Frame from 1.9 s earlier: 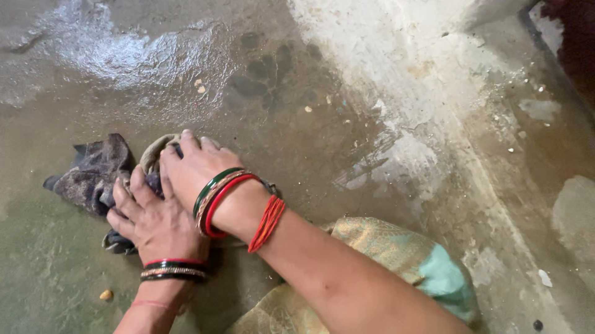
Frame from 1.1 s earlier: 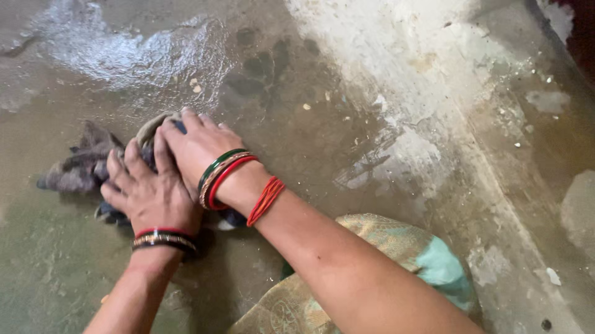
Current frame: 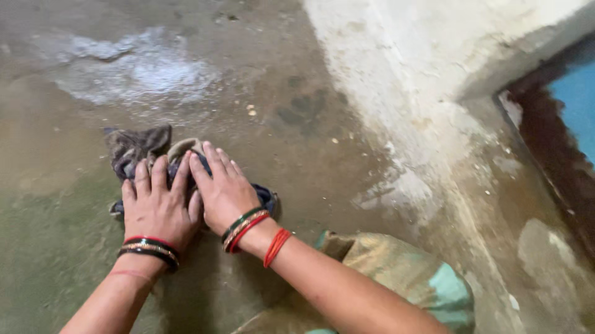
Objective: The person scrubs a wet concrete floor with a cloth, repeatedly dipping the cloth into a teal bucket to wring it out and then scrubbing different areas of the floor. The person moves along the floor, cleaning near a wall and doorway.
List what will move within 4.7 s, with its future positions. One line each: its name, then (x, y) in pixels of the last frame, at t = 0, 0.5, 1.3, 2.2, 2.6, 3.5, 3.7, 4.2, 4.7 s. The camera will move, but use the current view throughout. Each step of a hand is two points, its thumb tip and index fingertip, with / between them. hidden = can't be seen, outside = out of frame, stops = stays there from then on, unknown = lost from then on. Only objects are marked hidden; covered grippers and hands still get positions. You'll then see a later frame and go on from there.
grey-brown and dark purple cleaning cloth: (175, 174) (102, 165) (176, 154) (212, 129) (217, 156) (239, 141) (236, 126) (240, 138) (246, 174)
left hand: (198, 193)/(186, 154) (117, 168)/(94, 138) (185, 184)/(152, 141) (205, 143)/(195, 109) (216, 173)/(199, 139) (242, 156)/(231, 126) (238, 134)/(230, 106) (245, 149)/(236, 118) (263, 186)/(246, 150)
right hand: (202, 188)/(192, 152) (111, 156)/(98, 132) (210, 177)/(200, 132) (218, 148)/(210, 118) (221, 176)/(217, 151) (243, 157)/(237, 135) (239, 136)/(242, 114) (246, 150)/(244, 123) (259, 189)/(250, 163)

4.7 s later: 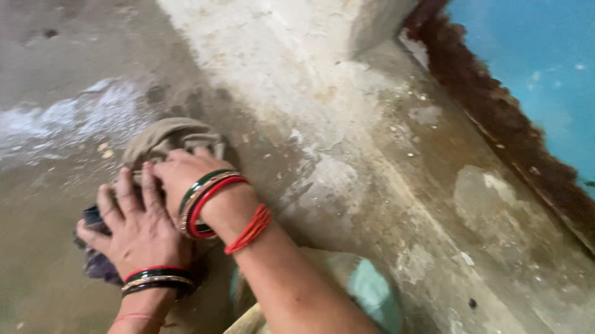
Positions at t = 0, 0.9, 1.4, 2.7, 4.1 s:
grey-brown and dark purple cleaning cloth: (155, 190) (174, 158) (263, 133) (87, 149) (120, 191)
left hand: (180, 198)/(148, 162) (186, 182)/(158, 143) (283, 155)/(271, 109) (73, 170)/(42, 134) (135, 204)/(107, 168)
right hand: (174, 204)/(159, 175) (183, 195)/(168, 157) (273, 107)/(275, 109) (73, 169)/(63, 147) (138, 199)/(126, 171)

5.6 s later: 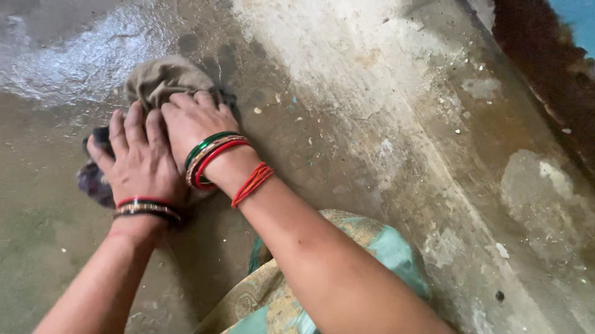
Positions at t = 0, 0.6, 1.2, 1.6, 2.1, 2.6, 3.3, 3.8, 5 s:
grey-brown and dark purple cleaning cloth: (156, 125) (148, 156) (169, 152) (179, 119) (258, 101) (226, 135) (138, 111) (142, 153) (140, 168)
left hand: (181, 145)/(153, 111) (171, 172)/(137, 134) (184, 167)/(153, 135) (194, 136)/(170, 103) (290, 131)/(271, 80) (231, 158)/(223, 117) (154, 124)/(130, 90) (153, 172)/(132, 132) (150, 187)/(128, 153)
right hand: (172, 131)/(169, 116) (156, 149)/(152, 141) (189, 169)/(180, 149) (197, 133)/(188, 104) (273, 90)/(275, 85) (229, 166)/(231, 126) (164, 130)/(150, 91) (150, 163)/(146, 132) (163, 197)/(136, 158)

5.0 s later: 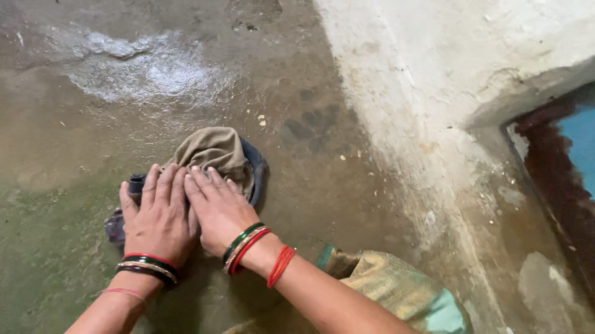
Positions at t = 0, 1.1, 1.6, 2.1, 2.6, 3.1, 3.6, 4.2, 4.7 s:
grey-brown and dark purple cleaning cloth: (190, 184) (185, 192) (200, 154) (196, 139) (186, 179) (202, 171) (201, 137) (209, 151) (184, 168)
left hand: (192, 203)/(183, 168) (200, 205)/(182, 174) (209, 168)/(198, 138) (203, 151)/(189, 120) (206, 202)/(178, 161) (209, 191)/(192, 158) (209, 152)/(195, 119) (217, 161)/(205, 132) (201, 180)/(182, 144)
right hand: (203, 214)/(190, 175) (206, 217)/(193, 182) (208, 171)/(206, 142) (206, 157)/(203, 130) (192, 190)/(190, 163) (203, 188)/(200, 163) (207, 149)/(207, 127) (217, 159)/(214, 136) (200, 177)/(194, 153)

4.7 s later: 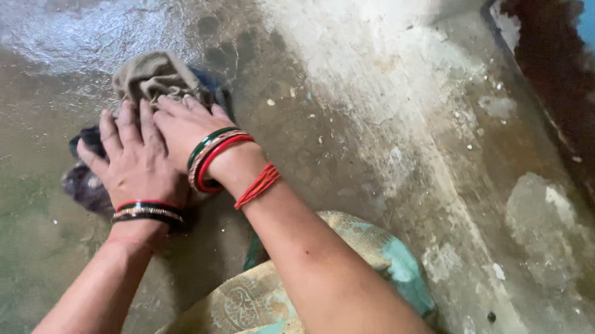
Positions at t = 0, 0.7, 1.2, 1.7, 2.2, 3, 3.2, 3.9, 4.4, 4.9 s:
grey-brown and dark purple cleaning cloth: (149, 128) (196, 132) (298, 113) (315, 109) (297, 109) (130, 105) (131, 124) (131, 140) (141, 127) (158, 146)
left hand: (171, 140)/(142, 100) (211, 149)/(199, 113) (313, 151)/(315, 93) (344, 152)/(340, 100) (294, 135)/(296, 89) (137, 112)/(126, 78) (139, 135)/(129, 100) (142, 157)/(121, 125) (157, 139)/(136, 102) (172, 160)/(153, 126)
right hand: (168, 136)/(158, 110) (223, 154)/(214, 125) (319, 115)/(322, 101) (350, 100)/(357, 87) (284, 119)/(300, 92) (147, 114)/(141, 82) (149, 142)/(143, 107) (150, 166)/(138, 133) (163, 151)/(146, 114) (181, 166)/(167, 135)

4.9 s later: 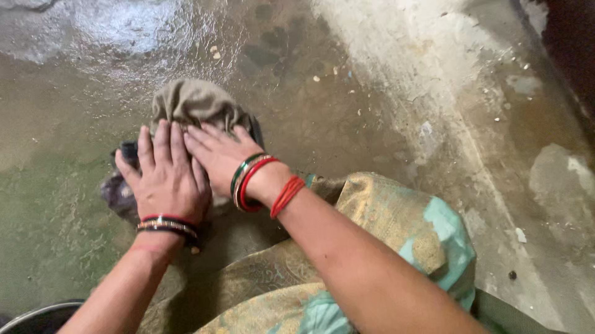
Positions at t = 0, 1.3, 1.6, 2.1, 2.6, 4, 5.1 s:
grey-brown and dark purple cleaning cloth: (179, 147) (161, 131) (170, 116) (156, 107) (157, 125) (154, 115) (161, 147)
left hand: (193, 161)/(174, 127) (177, 147)/(154, 111) (184, 129)/(166, 97) (168, 118)/(149, 84) (172, 138)/(148, 105) (167, 124)/(149, 93) (178, 168)/(154, 132)
right hand: (202, 166)/(187, 135) (177, 148)/(172, 130) (188, 143)/(181, 122) (170, 126)/(165, 98) (172, 137)/(163, 113) (171, 131)/(163, 104) (179, 174)/(170, 143)

